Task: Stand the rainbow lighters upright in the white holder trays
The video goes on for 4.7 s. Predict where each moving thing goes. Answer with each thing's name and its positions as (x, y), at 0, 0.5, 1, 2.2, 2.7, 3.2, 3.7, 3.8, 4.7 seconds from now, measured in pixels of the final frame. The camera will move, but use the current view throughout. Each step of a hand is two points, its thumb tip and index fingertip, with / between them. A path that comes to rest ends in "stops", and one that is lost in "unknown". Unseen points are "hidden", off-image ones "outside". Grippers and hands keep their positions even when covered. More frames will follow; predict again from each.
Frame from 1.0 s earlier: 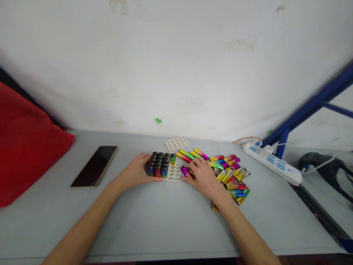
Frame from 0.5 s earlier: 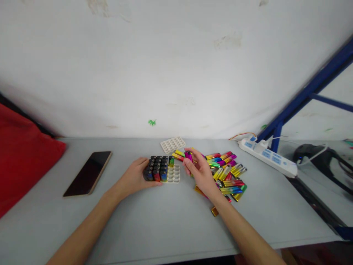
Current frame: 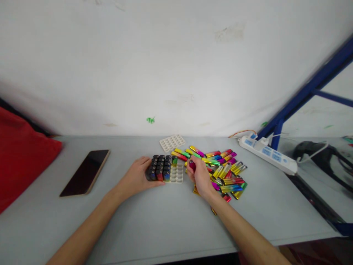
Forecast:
magenta and gold lighter: (192, 166) (184, 160) (177, 163) stops
green and gold lighter: hidden hidden hidden (218, 160) (203, 153) (197, 159) (193, 160) (190, 163) (175, 167)
right hand: (191, 151)/(193, 172) (183, 158)/(182, 162) (176, 166)/(175, 163) (210, 163)/(213, 162) (199, 148)/(202, 156) (196, 147)/(196, 166) (194, 150)/(189, 166) (190, 153)/(187, 165) (173, 170)/(175, 168)

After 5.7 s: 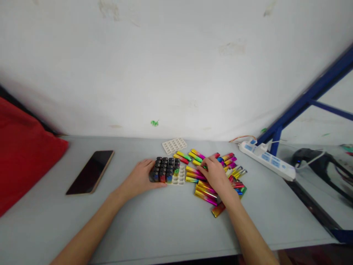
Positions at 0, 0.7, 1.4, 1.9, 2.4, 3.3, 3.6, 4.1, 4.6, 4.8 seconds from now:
green and gold lighter: (199, 164) (200, 164) (202, 160) (195, 164) (194, 164) (189, 170) (187, 171) (179, 173) (176, 174) (176, 174)
right hand: (198, 166)/(200, 167) (199, 167)/(200, 163) (196, 162)/(199, 163) (197, 157)/(200, 162) (191, 161)/(188, 163) unknown

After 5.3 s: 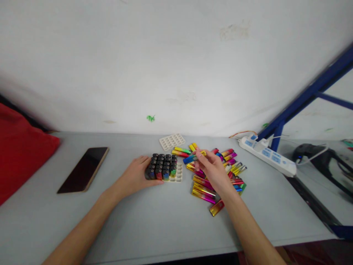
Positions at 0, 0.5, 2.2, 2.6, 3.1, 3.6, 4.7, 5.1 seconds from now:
blue and gold lighter: (191, 158) (189, 157) (185, 166) (178, 173) (175, 176) (172, 175) stops
magenta and gold lighter: hidden hidden hidden hidden hidden (193, 163) (191, 161) (193, 153)
right hand: (196, 152)/(193, 153) (190, 161)/(190, 151) (181, 166)/(183, 167) (173, 177)/(178, 176) (172, 182)/(176, 181) (186, 164)/(186, 165) (192, 160)/(188, 154) (199, 152)/(198, 146)

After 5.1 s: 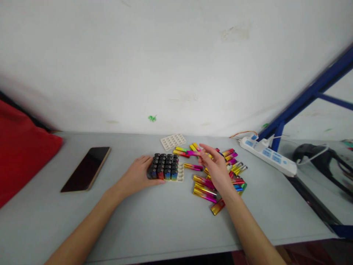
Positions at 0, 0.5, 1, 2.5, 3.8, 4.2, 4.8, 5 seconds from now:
magenta and gold lighter: (194, 153) (200, 160) (203, 163) (186, 158) stops
magenta and gold lighter: (193, 167) (193, 167) (193, 167) (191, 167) (199, 157) (200, 160) (201, 164) (199, 160)
left hand: (163, 181)/(158, 168) (163, 180)/(160, 166) (163, 180)/(160, 164) (164, 181)/(159, 167) (163, 180)/(160, 165) (163, 180)/(160, 157) (164, 177)/(159, 150) (165, 178)/(160, 146)
right hand: (201, 152)/(199, 146) (189, 160)/(191, 159) (191, 155)/(198, 170) (187, 168)/(185, 164) (194, 154)/(189, 157) unknown

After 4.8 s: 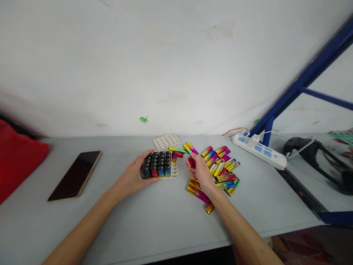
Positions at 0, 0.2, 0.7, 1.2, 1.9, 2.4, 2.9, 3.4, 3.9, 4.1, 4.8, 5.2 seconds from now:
magenta and gold lighter: (192, 163) (190, 159) (179, 160) (175, 162) (171, 160) stops
green and gold lighter: (188, 149) (188, 149) (188, 149) (188, 149) (188, 149) (189, 152) (202, 156) (185, 162) (184, 165) (181, 164) (174, 163) (172, 165)
left hand: (157, 178)/(152, 151) (158, 179)/(152, 147) (159, 177)/(157, 154) (159, 179)/(157, 154) (160, 176)/(160, 156) (158, 176)/(157, 155) (157, 175)/(157, 155) (159, 174)/(159, 154) stops
right hand: (189, 151)/(189, 167) (191, 149)/(183, 159) (181, 159)/(179, 156) (177, 164)/(172, 158) (194, 155)/(190, 147) (193, 158)/(192, 154) (203, 144)/(202, 144) (186, 150)/(185, 170) (183, 154)/(182, 171) (184, 154)/(180, 169) (179, 163)/(176, 160) (178, 162)/(177, 166)

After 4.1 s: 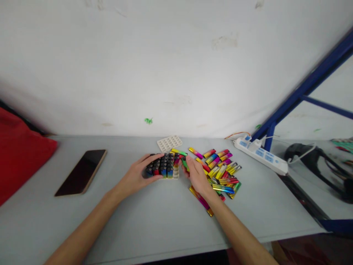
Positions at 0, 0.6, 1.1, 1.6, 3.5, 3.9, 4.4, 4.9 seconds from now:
green and gold lighter: (185, 165) (178, 163) (176, 165) stops
red and gold lighter: (180, 156) (180, 156) (180, 156) (182, 159) hidden (183, 169) (178, 168) (176, 170)
right hand: (187, 155)/(182, 170) (182, 164)/(179, 161) (181, 163)/(180, 167) (182, 162)/(181, 159) unknown

